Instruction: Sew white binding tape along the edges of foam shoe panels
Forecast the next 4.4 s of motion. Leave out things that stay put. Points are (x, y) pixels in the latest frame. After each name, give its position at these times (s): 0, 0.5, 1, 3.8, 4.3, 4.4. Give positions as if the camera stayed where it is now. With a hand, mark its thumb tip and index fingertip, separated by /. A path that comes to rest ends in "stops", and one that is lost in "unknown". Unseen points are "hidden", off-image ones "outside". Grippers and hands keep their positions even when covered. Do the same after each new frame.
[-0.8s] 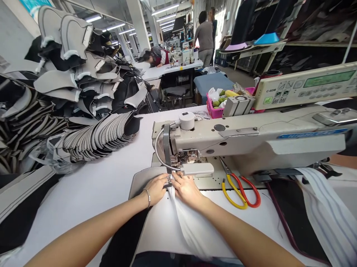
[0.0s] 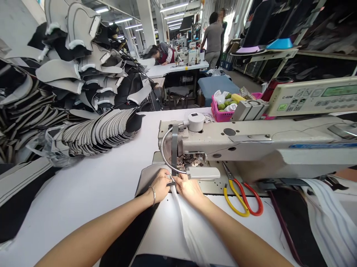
white binding tape: (185, 219) (190, 217) (193, 216) (210, 181) hidden hidden
black and grey joined shoe panel: (137, 222) (145, 217) (149, 219) (148, 200) (145, 208) (146, 206)
red and yellow scissors: (240, 194) (240, 194) (240, 194) (225, 201) (240, 197) (240, 197)
left hand: (169, 185)/(172, 191) (176, 180)/(180, 184) (176, 185)/(182, 179) (208, 194)/(212, 187) (178, 199)/(182, 194) (178, 196)/(182, 194)
right hand: (178, 182)/(173, 177) (183, 180)/(177, 174) (184, 180)/(182, 181) (227, 210)/(219, 191) (178, 182)/(170, 177) (178, 179)/(172, 178)

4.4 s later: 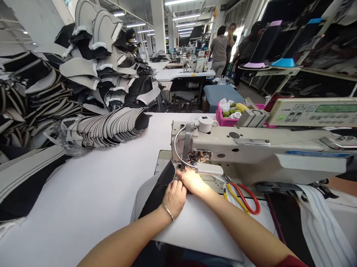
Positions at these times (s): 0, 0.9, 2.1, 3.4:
black and grey joined shoe panel: (155, 194) (150, 198) (154, 153) hidden
left hand: (182, 191)/(185, 190) (174, 187)/(180, 187) (176, 169)/(178, 172) unknown
right hand: (182, 175)/(177, 174) (184, 184)/(183, 182) (184, 178)/(180, 174) unknown

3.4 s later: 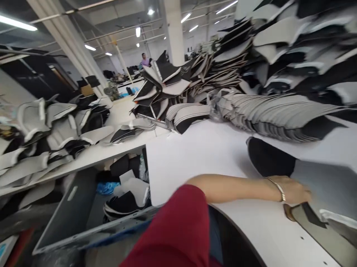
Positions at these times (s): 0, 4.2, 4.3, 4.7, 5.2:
stack of grey foam pieces: hidden (227, 200) (234, 207) (233, 212) (160, 152)
short white fabric band: hidden (234, 187) (240, 199) outside hidden

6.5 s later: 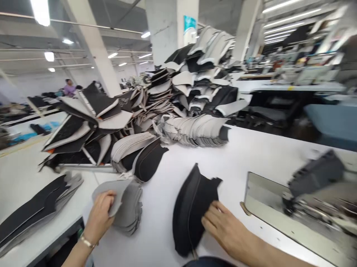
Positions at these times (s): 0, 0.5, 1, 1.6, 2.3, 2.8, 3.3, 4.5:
black foam shoe panel: (192, 209) outside outside (290, 258) (291, 253) (308, 259) (319, 262) (312, 254)
single grey foam piece: (110, 194) (337, 261) (304, 220) (293, 210) (298, 204) (296, 205) (297, 205) (302, 191)
left hand: (115, 205)/(112, 208) (295, 260)/(285, 253) (295, 238)/(294, 242) (282, 225)/(294, 231) (296, 232)/(297, 231) (294, 227)/(302, 229) (302, 229)/(304, 230) (309, 225)/(300, 227)
right hand: (212, 226)/(203, 226) outside/(244, 253) (268, 243)/(273, 225) (296, 266)/(275, 247) (298, 264)/(278, 245) (311, 261)/(298, 256) (320, 263)/(310, 263) (308, 248)/(289, 233)

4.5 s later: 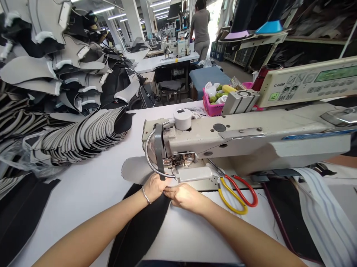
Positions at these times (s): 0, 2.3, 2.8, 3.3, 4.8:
white binding tape: hidden hidden hidden (209, 207) (176, 214)
black foam shoe panel: (144, 226) hidden (97, 208) (97, 211) (94, 211)
single grey foam piece: (142, 170) hidden (128, 168) (127, 178) (131, 168)

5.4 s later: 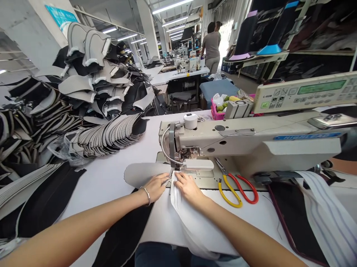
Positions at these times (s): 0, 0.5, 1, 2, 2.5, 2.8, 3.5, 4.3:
white binding tape: (181, 208) (182, 210) (182, 211) (185, 205) (187, 202) (198, 202) (178, 215) (173, 212)
red and yellow scissors: (235, 188) (235, 188) (235, 188) (235, 188) (235, 188) (235, 188) (234, 186) (195, 180)
black foam shoe panel: (129, 230) (131, 226) (132, 226) (148, 220) (150, 224) (140, 191) (152, 197) (145, 192)
single grey foam piece: (146, 174) (148, 174) (150, 178) (157, 172) (160, 171) (162, 169) (183, 174) (170, 174)
left hand: (163, 186)/(171, 177) (167, 185)/(175, 177) (168, 189)/(174, 184) (181, 181)/(183, 180) (173, 181)/(178, 176) (174, 188)/(179, 191) (179, 183)/(179, 185) (175, 179)/(175, 181)

